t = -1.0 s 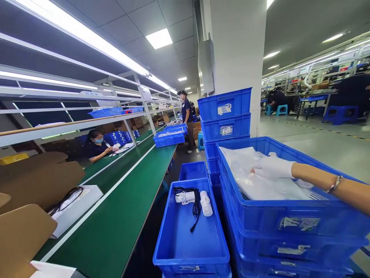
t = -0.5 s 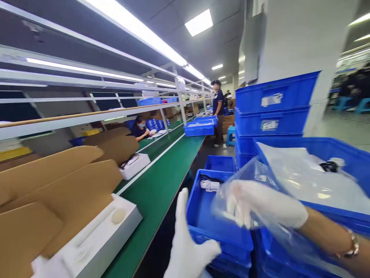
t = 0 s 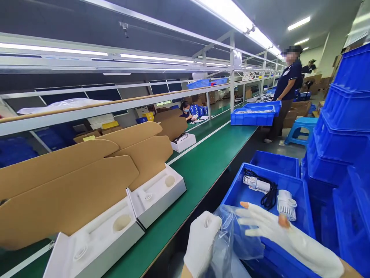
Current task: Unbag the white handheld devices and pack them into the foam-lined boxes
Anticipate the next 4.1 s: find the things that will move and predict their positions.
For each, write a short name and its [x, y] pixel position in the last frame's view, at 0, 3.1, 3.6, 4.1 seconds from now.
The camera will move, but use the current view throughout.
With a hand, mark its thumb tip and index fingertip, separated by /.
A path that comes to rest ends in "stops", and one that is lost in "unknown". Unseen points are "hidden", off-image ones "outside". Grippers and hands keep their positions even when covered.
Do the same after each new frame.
white handheld device with red pads and black cord: [286, 205] [197, 221] [180, 227] [158, 234]
clear plastic bag: [234, 241] hidden outside hidden
right hand: [271, 216]/[238, 206] [197, 186]/[186, 199] unknown

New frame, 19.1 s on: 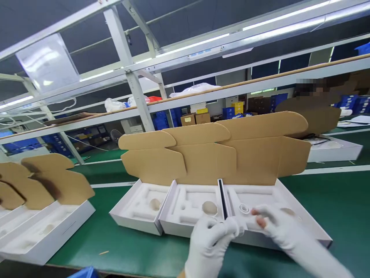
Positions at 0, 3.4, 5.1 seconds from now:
small round white plastic part: [236, 226] [196, 203] [196, 203]
left hand: [231, 229]/[234, 230] outside unknown

